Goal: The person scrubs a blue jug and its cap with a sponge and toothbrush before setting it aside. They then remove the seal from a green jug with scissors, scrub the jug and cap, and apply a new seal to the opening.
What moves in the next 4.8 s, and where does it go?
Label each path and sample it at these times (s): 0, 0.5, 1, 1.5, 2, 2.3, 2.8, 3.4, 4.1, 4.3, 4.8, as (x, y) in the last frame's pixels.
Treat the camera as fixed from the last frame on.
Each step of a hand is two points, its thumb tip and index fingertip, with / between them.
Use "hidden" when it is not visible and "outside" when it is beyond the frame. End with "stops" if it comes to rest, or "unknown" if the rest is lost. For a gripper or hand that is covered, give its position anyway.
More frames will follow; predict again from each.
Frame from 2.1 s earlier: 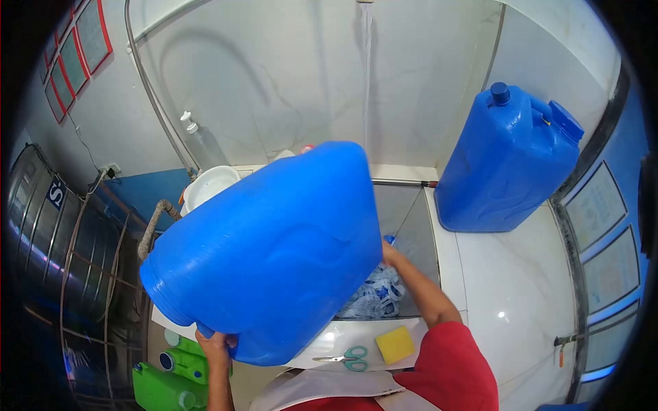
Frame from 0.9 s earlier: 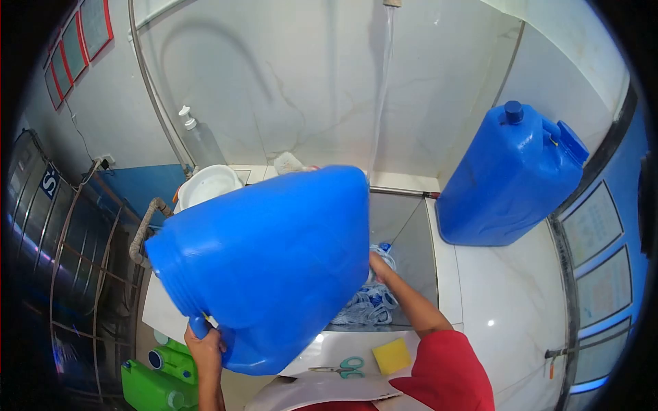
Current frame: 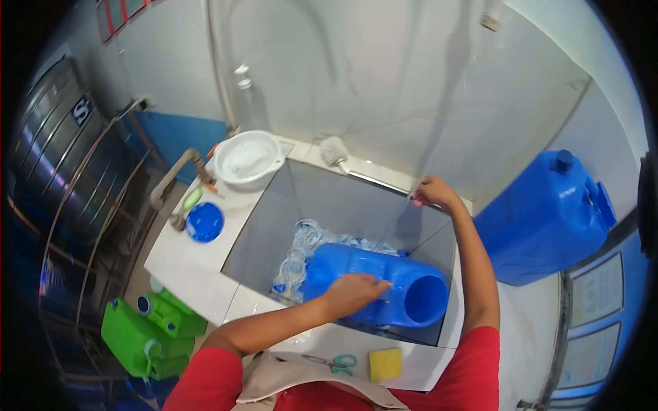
blue plastic jug: (372, 286) (382, 300) stops
large round blue lid: (205, 222) (205, 222) (213, 205) (398, 213) (380, 195) (398, 208) (406, 195) (412, 209) (415, 219) stops
small dark blue cap: (562, 160) (562, 160) (562, 160) (562, 160) (562, 160) (562, 160) (562, 160) (562, 160) (567, 159) (559, 158) (540, 158)
left hand: (373, 294)/(381, 283) (241, 221)/(220, 206) (237, 215)/(212, 189) (383, 187)/(403, 197) (364, 187)/(371, 185) (387, 202)/(395, 202) (393, 190)/(394, 178) (546, 176)/(561, 163) (574, 176)/(568, 159) (582, 169)/(563, 162) (581, 172)/(574, 165)
right hand: (419, 191)/(414, 192) (401, 197)/(393, 200) (405, 189)/(398, 190) (409, 177)/(401, 184) (412, 176)/(406, 182) (413, 175)/(407, 180) (401, 222)/(400, 212) (397, 229)/(390, 221) (394, 239)/(386, 228) stops

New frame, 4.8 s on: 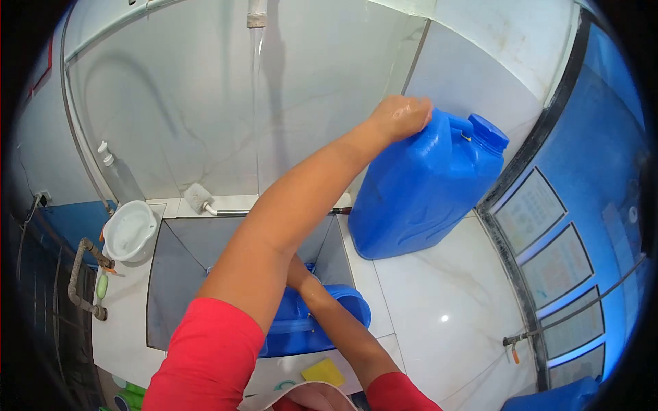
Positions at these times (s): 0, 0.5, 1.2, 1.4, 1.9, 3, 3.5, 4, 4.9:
large round blue lid: (279, 234) (276, 233) (252, 249) (257, 249) (322, 273) (389, 349) (340, 376) (340, 376) (382, 341)
small dark blue cap: (382, 125) (357, 135) (219, 264) (228, 322) (234, 320) (216, 318) (189, 338) (191, 343) (235, 325)
left hand: (435, 118)/(425, 114) (363, 116)/(357, 133) (223, 259)/(225, 258) (232, 326)/(229, 311) (242, 321)/(230, 318) (226, 321)/(217, 318) (205, 355)/(190, 338) (202, 359)/(194, 343) (235, 322)/(229, 318)
right hand: (269, 259)/(259, 251) (268, 260)/(257, 253) (253, 229)/(257, 225) (262, 228)/(270, 222) (354, 259)/(352, 254) (415, 337)/(414, 334) (229, 365)/(219, 358) (200, 347)/(197, 341) (360, 344)/(387, 323)

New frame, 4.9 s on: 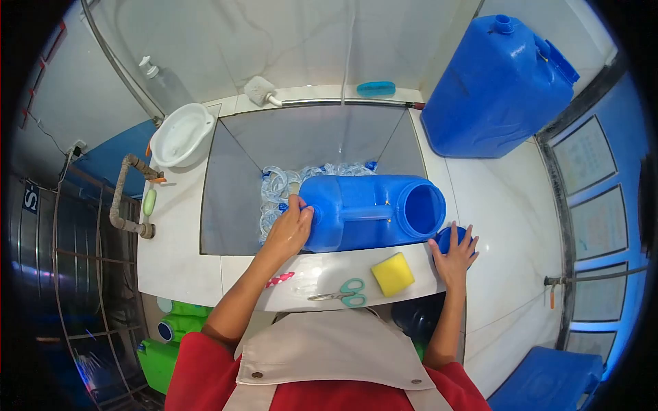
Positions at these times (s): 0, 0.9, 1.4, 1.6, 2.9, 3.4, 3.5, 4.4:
blue plastic jug: (368, 212) (368, 212) (368, 212) (368, 212) (364, 207) (349, 199) (339, 195) (322, 194)
large round blue lid: (452, 241) (335, 119) (358, 140) (377, 149) (415, 204) (400, 191) (389, 183) (361, 156)
small dark blue cap: (308, 213) (310, 212) (311, 212) (308, 216) (309, 215) (284, 205) (272, 193) hidden
pink and white toothbrush: (277, 281) (277, 281) (277, 281) (277, 281) (277, 281) (277, 281) (277, 281) (246, 290)
left hand: (311, 207)/(302, 205) (322, 219)/(308, 207) (314, 232)/(313, 208) (314, 228)/(303, 204) (361, 221)/(356, 213) (340, 211)/(335, 202) (326, 203)/(321, 192) (325, 183)/(309, 182)
right hand: (432, 242)/(459, 223) (316, 104)/(323, 116) (337, 135)/(345, 133) (365, 136)/(380, 119) (404, 224)/(408, 186) (393, 221)/(381, 183) (387, 221)/(367, 185) (276, 288)/(267, 273)

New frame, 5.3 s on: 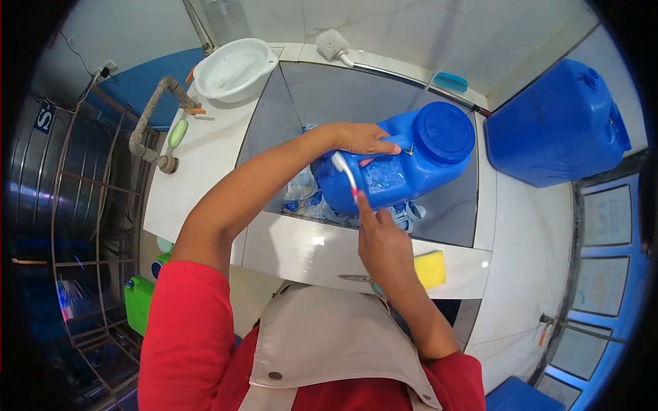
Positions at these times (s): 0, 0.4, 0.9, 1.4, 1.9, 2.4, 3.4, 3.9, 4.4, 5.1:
blue plastic jug: (393, 164) (392, 158) (406, 144) (412, 140) (399, 148) (388, 147) (384, 161) (421, 153) (387, 181) hidden
large round blue lid: (444, 132) (443, 122) (471, 130) (476, 130) (466, 140) (448, 132) (447, 161) (501, 133) (468, 171) hidden
small dark blue cap: (322, 167) (326, 161) (392, 84) (393, 91) (397, 99) (400, 86) (363, 150) (361, 82) (280, 152) (131, 327)
pink and white toothbrush: (352, 183) (329, 239) (342, 260) stops
left hand: (403, 154)/(381, 161) (405, 151)/(385, 154) (440, 124)/(446, 115) (441, 134)/(446, 127) (433, 150)/(442, 135) (337, 233)/(343, 222) (389, 214)/(400, 196) (419, 109)/(422, 95) (352, 154)/(347, 143) (81, 320)/(79, 315)
right hand: (362, 234)/(360, 200) (353, 263)/(342, 243) (442, 60)/(430, 62) (450, 65)/(439, 64) (431, 104)/(429, 107) (416, 93)/(423, 87) (404, 155)/(406, 140) (429, 69)/(419, 71) (433, 74)/(429, 79) (275, 96)/(270, 86)

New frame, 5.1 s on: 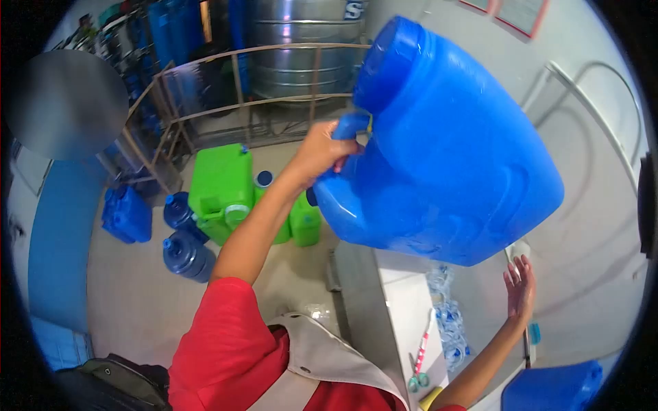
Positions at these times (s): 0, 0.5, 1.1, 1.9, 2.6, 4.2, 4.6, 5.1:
blue plastic jug: (442, 154) (154, 128) (94, 192) (120, 235) (116, 208) hidden hidden hidden
large round blue lid: (387, 64) (144, 90) (75, 178) (117, 224) (110, 198) hidden hidden hidden
small dark blue cap: (313, 196) (123, 197) hidden hidden (107, 220) hidden hidden hidden
green plastic jug: (221, 188) (221, 188) (221, 188) (221, 188) (221, 188) (516, 211) (496, 341) (473, 360)
small green cap: (245, 149) (245, 149) (245, 149) (245, 149) (245, 149) hidden (474, 287) (443, 329)
left hand: (359, 149)/(358, 145) (132, 146)/(131, 144) (82, 198)/(76, 207) (126, 249)/(124, 249) (161, 206)/(164, 202) (494, 124)/(514, 106) (505, 340)/(515, 339) (475, 348)/(486, 342)
right hand: (528, 266)/(522, 256) (365, 183)/(360, 184) (263, 161)/(262, 166) (197, 239)/(200, 244) (207, 256)/(211, 263) (524, 373)/(524, 362) (528, 375)/(533, 372) (492, 390)/(497, 391)

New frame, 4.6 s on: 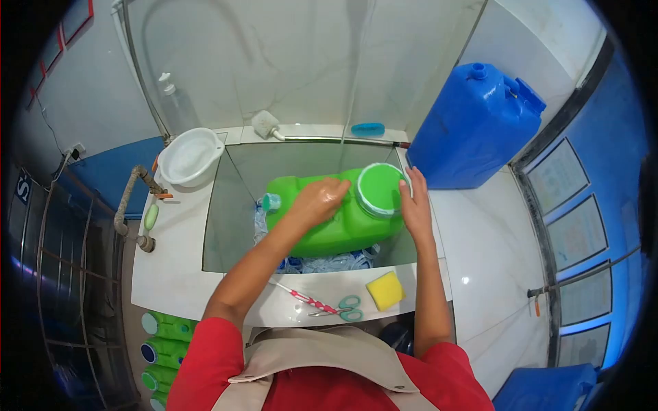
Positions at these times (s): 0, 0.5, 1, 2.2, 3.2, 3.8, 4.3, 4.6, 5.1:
green plastic jug: (334, 213) (350, 238) (354, 236) (358, 232) stops
small green cap: (270, 202) (313, 240) (315, 237) (289, 219) (289, 219) (275, 224) (292, 231) stops
teal-handled scissors: (341, 309) (341, 309) (341, 309) (343, 312) (320, 251) (301, 247) (299, 227) (294, 233) (322, 201)
left hand: (337, 202)/(342, 189) (328, 247)/(326, 231) (325, 236)/(315, 225) (309, 222)/(300, 224) (299, 213)/(297, 203) (283, 215)/(279, 203) (300, 233)/(297, 224) (296, 236)/(295, 223) (297, 236)/(294, 214)
right hand: (404, 183)/(407, 171) (406, 217)/(411, 207) (406, 219)/(410, 210) (360, 312)/(359, 304) (330, 243)/(318, 264) (297, 244)/(301, 265) (310, 234)/(312, 215) (309, 233)/(311, 219) (312, 211)/(319, 200)

